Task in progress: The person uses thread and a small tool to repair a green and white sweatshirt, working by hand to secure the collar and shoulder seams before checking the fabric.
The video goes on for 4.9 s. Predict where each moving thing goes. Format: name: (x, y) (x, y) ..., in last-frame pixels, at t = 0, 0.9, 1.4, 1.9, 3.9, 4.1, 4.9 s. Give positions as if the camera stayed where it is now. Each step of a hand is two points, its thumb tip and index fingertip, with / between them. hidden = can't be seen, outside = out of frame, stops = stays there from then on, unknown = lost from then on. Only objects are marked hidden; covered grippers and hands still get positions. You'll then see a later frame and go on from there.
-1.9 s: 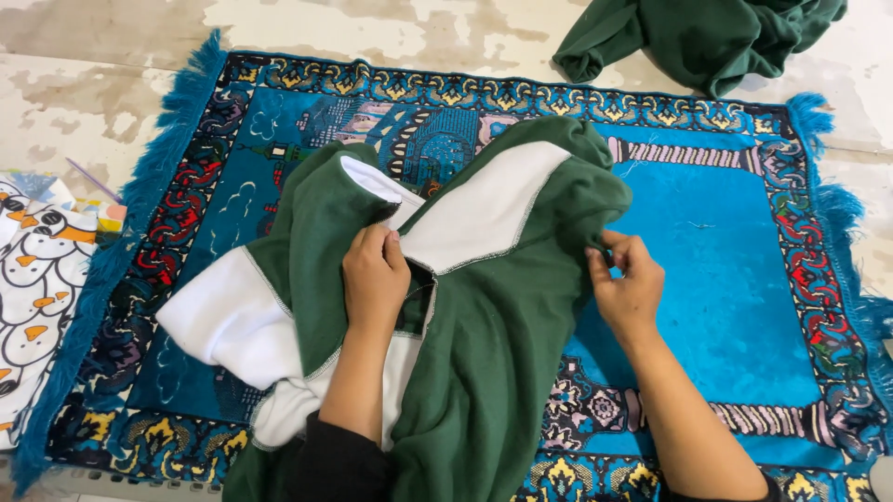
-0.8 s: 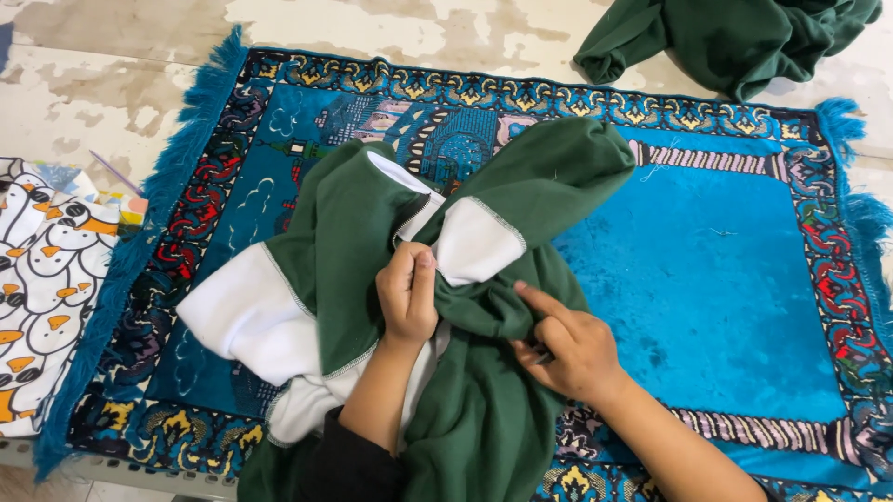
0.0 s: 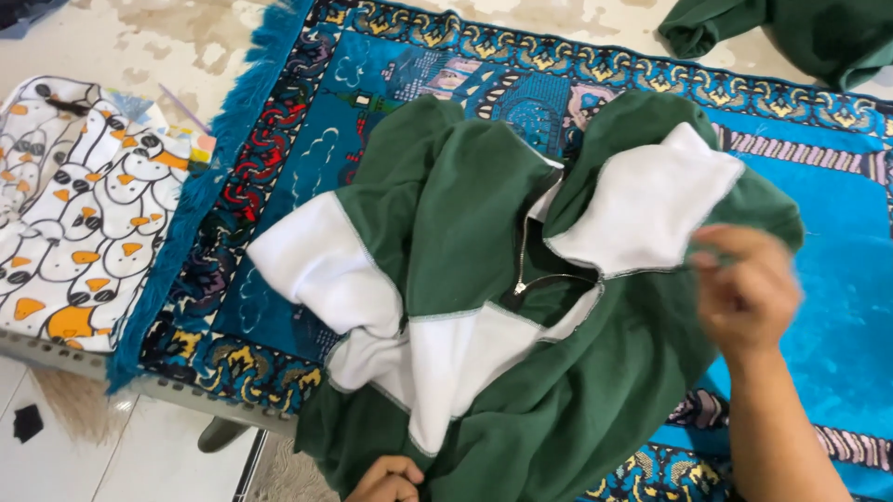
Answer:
green and white half-zip sweatshirt: (509, 300) (539, 313) (475, 333) (469, 343) (508, 313) stops
left hand: (412, 492)/outside outside outside outside/(221, 499) unknown
right hand: (704, 254)/(719, 294) (750, 345)/(734, 337) unknown

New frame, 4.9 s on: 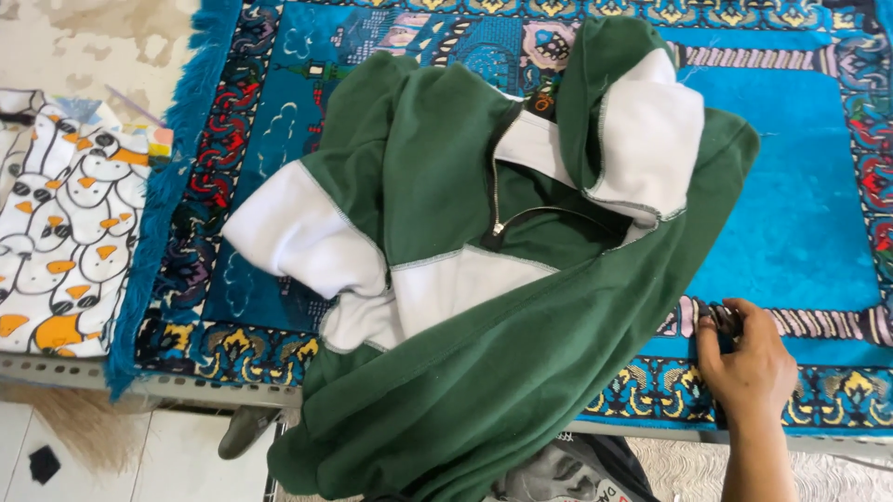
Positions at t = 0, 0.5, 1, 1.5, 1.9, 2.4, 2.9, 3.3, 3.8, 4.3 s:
green and white half-zip sweatshirt: (488, 265) (470, 266) (474, 251) (487, 252) (483, 250) (484, 244) (488, 246) (512, 263) (519, 266) (525, 283)
small black thread snips: (726, 322) outside outside hidden hidden hidden hidden hidden hidden hidden
left hand: outside (471, 337)/(469, 310) (468, 336)/(470, 310) (479, 339)/(494, 313) (561, 424)/(565, 402) (516, 373)/(515, 364) (527, 371)/(527, 370) (543, 427)/(542, 367) (613, 442)/(606, 424) (637, 360)/(611, 356)
right hand: (707, 324)/(728, 307) outside outside outside (675, 258)/(704, 205) (610, 220)/(625, 170) (615, 202)/(611, 163) (857, 197)/(836, 202) (820, 64)/(841, 36) (664, 474)/(660, 459)

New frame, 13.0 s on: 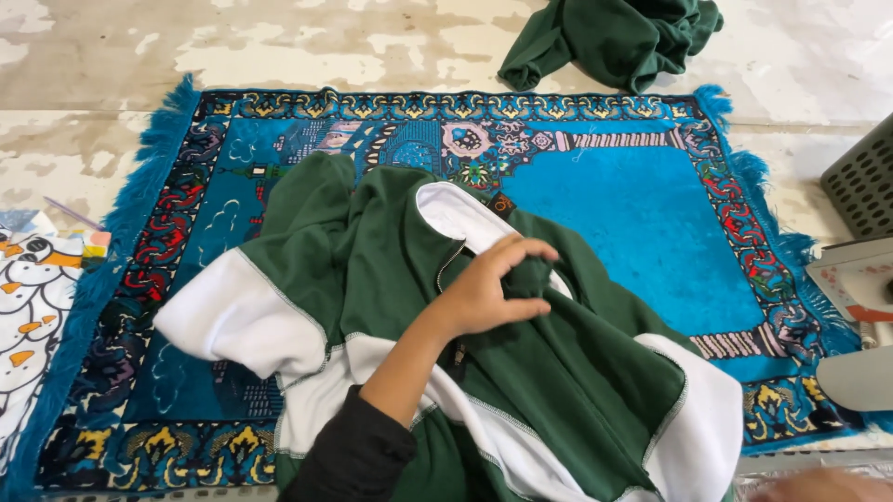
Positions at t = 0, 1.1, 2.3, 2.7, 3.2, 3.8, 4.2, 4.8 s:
green and white half-zip sweatshirt: (453, 349) (436, 320) (447, 312) (452, 312) (480, 318) (510, 327) (465, 330) (436, 297)
small black thread snips: hidden hidden hidden outside outside outside (863, 370) (555, 249)
left hand: (544, 309)/(552, 258) (498, 304)/(500, 269) (513, 283)/(514, 283) (508, 285)/(507, 285) (517, 303)/(516, 302) (503, 293)/(501, 296) (536, 307)/(535, 303) (534, 308)/(531, 311)
right hand: outside/(719, 442) (521, 290)/(519, 279) (524, 287)/(526, 275) (666, 332)/(697, 361) outside outside (851, 389)/(827, 372) (516, 292)/(529, 280)

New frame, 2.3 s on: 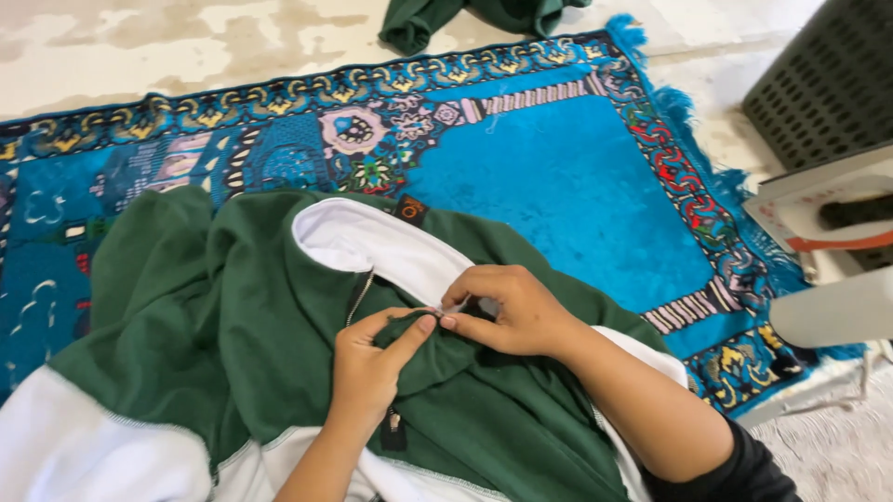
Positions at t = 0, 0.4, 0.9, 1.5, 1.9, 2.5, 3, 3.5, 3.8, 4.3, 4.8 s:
green and white half-zip sweatshirt: (356, 376) (364, 371) (399, 371) (444, 355) (385, 389) (341, 355) stops
small black thread snips: hidden outside outside outside (824, 342) (470, 271) (472, 259) (485, 271) (489, 265) (492, 246) (480, 269)
left hand: (430, 318)/(433, 315) (426, 318)/(426, 316) (442, 337)/(441, 334) (427, 319)/(426, 321) (465, 335)/(464, 329) (464, 336)/(461, 340) (470, 335)/(463, 327) (469, 331)/(460, 328) (450, 316)/(441, 319) (456, 323)/(453, 314) (464, 321)/(438, 344)
right hand: (445, 321)/(445, 301) (614, 340)/(652, 364) outside (889, 347)/outside (805, 348)/(777, 328) (437, 325)/(450, 308) (445, 302)/(476, 282) (444, 304)/(492, 291) (448, 321)/(493, 288) (458, 272)/(493, 277) (441, 313)/(490, 290)

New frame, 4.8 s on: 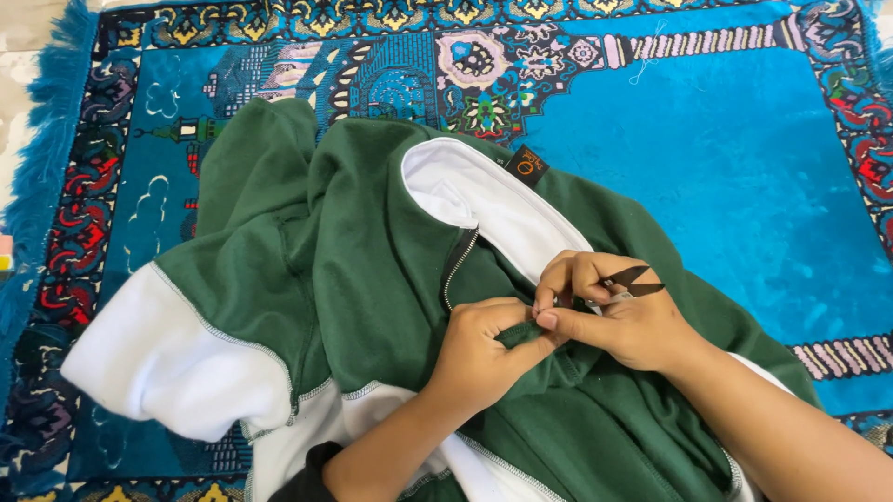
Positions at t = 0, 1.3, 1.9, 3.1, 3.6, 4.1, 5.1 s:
green and white half-zip sweatshirt: (419, 328) (413, 320) (410, 321) (393, 356) (422, 381) (400, 353) (367, 317)
small black thread snips: (624, 284) (550, 307) (549, 306) hidden hidden hidden (588, 302)
left hand: (566, 328)/(529, 346) (546, 312)/(547, 309) (548, 314)/(548, 309) (531, 314)/(531, 305) (551, 262)/(553, 263) (615, 321)/(610, 320) (592, 308)/(585, 297)
right hand: (543, 314)/(614, 302) (560, 261)/(597, 318) (559, 261)/(596, 316) (430, 419)/(429, 406) unknown

